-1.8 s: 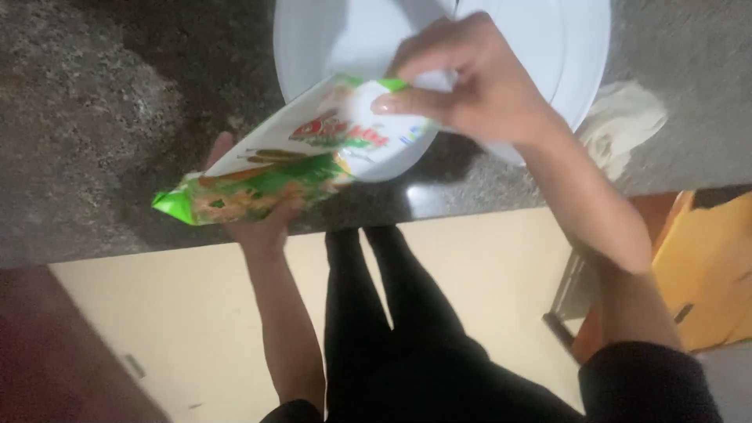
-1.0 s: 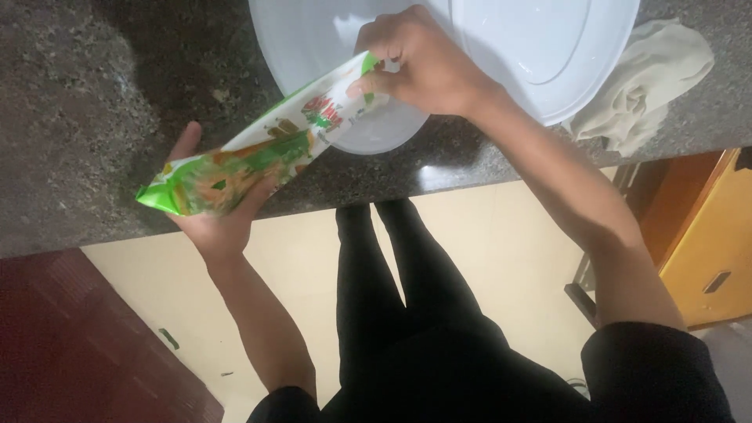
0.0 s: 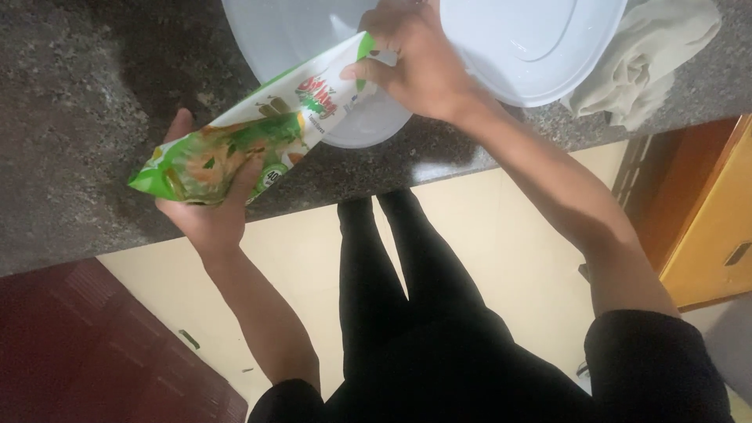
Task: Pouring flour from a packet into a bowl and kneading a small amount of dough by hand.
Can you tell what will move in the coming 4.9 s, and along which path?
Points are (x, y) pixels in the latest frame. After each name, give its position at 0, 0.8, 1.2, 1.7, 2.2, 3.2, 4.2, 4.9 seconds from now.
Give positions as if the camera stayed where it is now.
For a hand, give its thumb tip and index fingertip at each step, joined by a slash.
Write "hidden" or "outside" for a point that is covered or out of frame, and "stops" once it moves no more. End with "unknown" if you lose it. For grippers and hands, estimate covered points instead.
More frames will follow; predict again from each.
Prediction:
green and white flour packet: (261, 129) (239, 132) (236, 128) (246, 128) (248, 124) (69, 131) hidden hidden
left hand: (254, 158)/(183, 120) (232, 152)/(159, 130) (234, 150)/(165, 123) (233, 147)/(177, 121) (235, 141)/(179, 117) (227, 141)/(180, 116) (275, 103)/(207, 75) (281, 95)/(211, 65)
right hand: (336, 72)/(368, 65) (329, 75)/(331, 62) (335, 73)/(327, 52) (333, 76)/(342, 64) (337, 73)/(335, 57) (135, 75)/(197, 95) unknown

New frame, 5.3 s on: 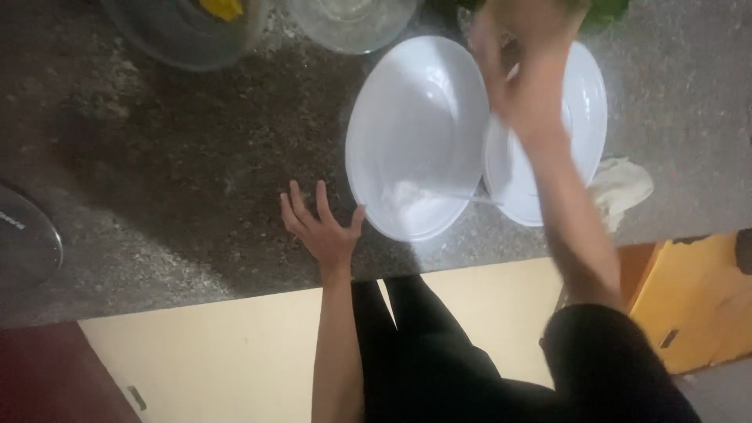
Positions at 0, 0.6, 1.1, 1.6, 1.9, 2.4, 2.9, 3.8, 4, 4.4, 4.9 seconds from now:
white oval mixing dish: (417, 139) (417, 139) (417, 139) (413, 169) (415, 172) (419, 172) (415, 172) (417, 170) (420, 175) stops
white plastic spoon: (454, 195) (454, 195) (434, 204) (416, 220) (406, 209) (422, 226) (416, 204) (415, 201) (415, 205) (435, 209) (415, 199)
left hand: (364, 206)/(319, 183) (361, 206)/(345, 210) (363, 206)/(351, 210) (360, 202)/(355, 205) (360, 204)/(353, 202) (360, 203)/(352, 200) (359, 202)/(352, 199) (357, 197)/(346, 191) (357, 198)/(346, 191) (358, 200)/(351, 197) (356, 202)/(354, 206)
right hand: (480, 71)/(484, 68) (458, 199)/(459, 199) (454, 203)/(450, 199) (440, 226)/(426, 221) (424, 229)/(414, 214) (448, 228)/(442, 226) (434, 208)/(432, 206) (430, 200)/(439, 202) (441, 207)/(446, 211) (468, 212)/(459, 217) (447, 200)/(442, 206)

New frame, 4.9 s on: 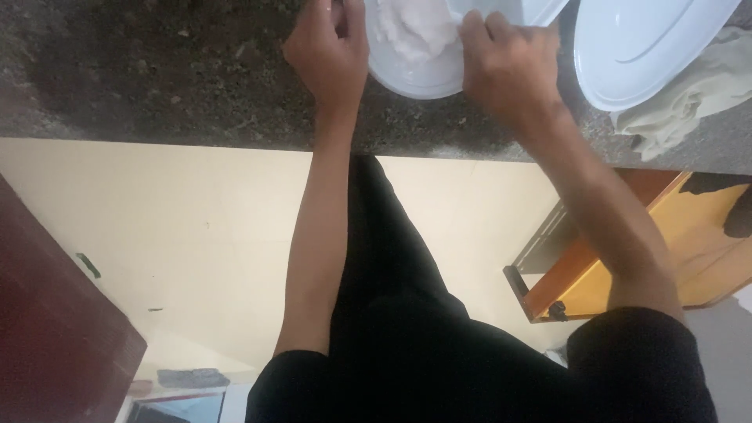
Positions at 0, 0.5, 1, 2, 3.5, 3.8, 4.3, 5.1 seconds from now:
white oval mixing dish: (452, 9) outside (463, 9) (460, 3) (451, 25) (449, 20) (447, 16) (452, 14)
white plastic spoon: (447, 20) (431, 13) (484, 25) (441, 35) (424, 41) (430, 29) (433, 71) (428, 31)
small lump of white dough: (414, 28) (404, 14) (422, 31) (409, 21) (401, 39) (398, 34) stops
left hand: outside/(346, 8) outside outside outside outside/(346, 28) outside/(343, 28) outside/(347, 10) outside/(345, 11)
right hand: (494, 36)/(483, 43) (449, 30)/(459, 56) (498, 71)/(494, 85) (462, 50)/(470, 96) (437, 52)/(451, 90) (446, 46)/(454, 77) (452, 82)/(472, 123) (447, 50)/(462, 76)

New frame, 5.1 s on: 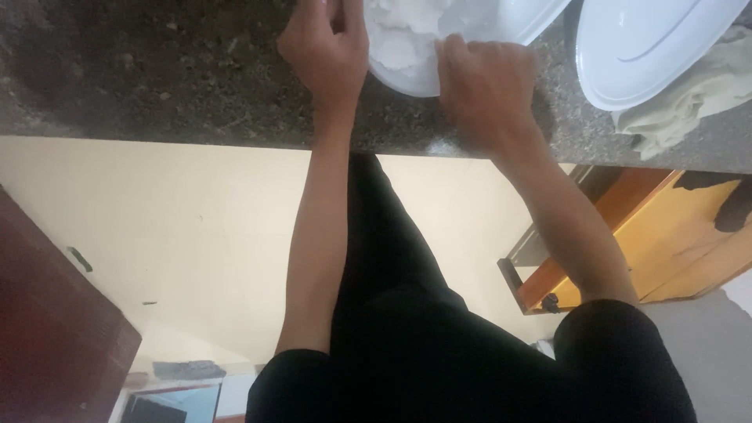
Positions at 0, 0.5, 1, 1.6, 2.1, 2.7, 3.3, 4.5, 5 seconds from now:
white oval mixing dish: (456, 12) (458, 7) (454, 8) outside outside outside outside outside outside
white plastic spoon: (430, 28) (447, 44) (450, 2) (450, 1) (421, 18) (432, 8) outside (449, 10) (450, 25)
small lump of white dough: (404, 28) (413, 36) (398, 31) (406, 16) (396, 16) (400, 13) (394, 5) (408, 13) (414, 26)
left hand: outside/(345, 8) outside outside/(348, 4) outside outside outside outside outside outside
right hand: (449, 48)/(464, 75) (469, 63)/(482, 108) (466, 19)/(452, 39) (466, 15)/(468, 36) (430, 37)/(446, 71) (456, 13)/(476, 58) (423, 9)/(435, 32) (465, 26)/(467, 48) (476, 35)/(502, 86)

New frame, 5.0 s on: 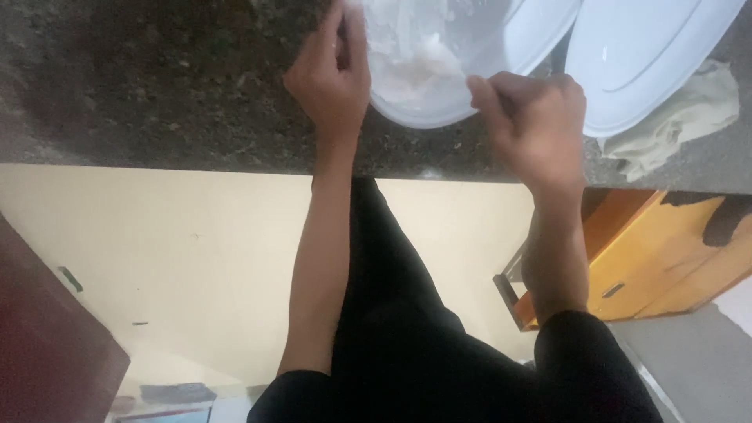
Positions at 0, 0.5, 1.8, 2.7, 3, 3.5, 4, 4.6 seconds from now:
white plastic spoon: (450, 67) (472, 64) (438, 84) (453, 83) (460, 84) (480, 83) stops
small lump of white dough: (417, 67) (429, 56) (414, 44) (427, 54) (435, 58) (447, 54) (450, 54) (441, 45)
left hand: (357, 22)/(349, 2) (356, 18)/outside (439, 57)/(425, 6) (451, 94)/(443, 26) (455, 109)/(455, 48) (437, 109)/(446, 59) (418, 111)/(444, 65) (457, 107)/(464, 54)
right hand: (475, 77)/(499, 121) (494, 66)/(495, 108) (455, 103)/(449, 106) (472, 88)/(458, 115) (479, 88)/(465, 116) (498, 92)/(482, 113) (497, 96)/(480, 117) (499, 104)/(490, 110)

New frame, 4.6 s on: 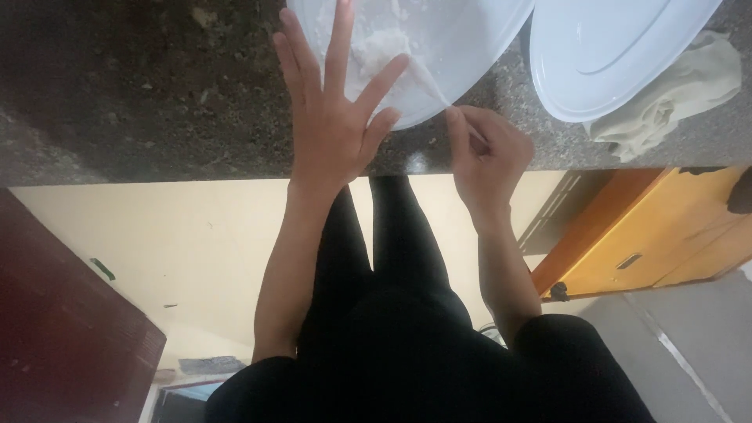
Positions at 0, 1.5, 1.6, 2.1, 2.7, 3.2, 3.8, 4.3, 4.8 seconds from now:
white plastic spoon: (432, 86) (423, 88) (428, 87) (413, 86) (429, 65) (427, 69) (432, 72) (404, 102) (410, 98)
left hand: (400, 119)/(413, 57) (393, 123)/(397, 72) (386, 121)/(394, 77) (318, 107)/(376, 74) (328, 83)/(357, 38) (335, 71)/(323, 11) (309, 101)/(357, 54) (305, 101)/(374, 52) (325, 104)/(380, 59)
right hand: (450, 108)/(445, 112) (444, 108)/(438, 113) (446, 106)/(440, 112) (434, 99)/(425, 116) (446, 82)/(440, 93) (442, 85)/(438, 95) (444, 91)/(441, 97) (416, 113)/(418, 116) (425, 112)/(420, 116)

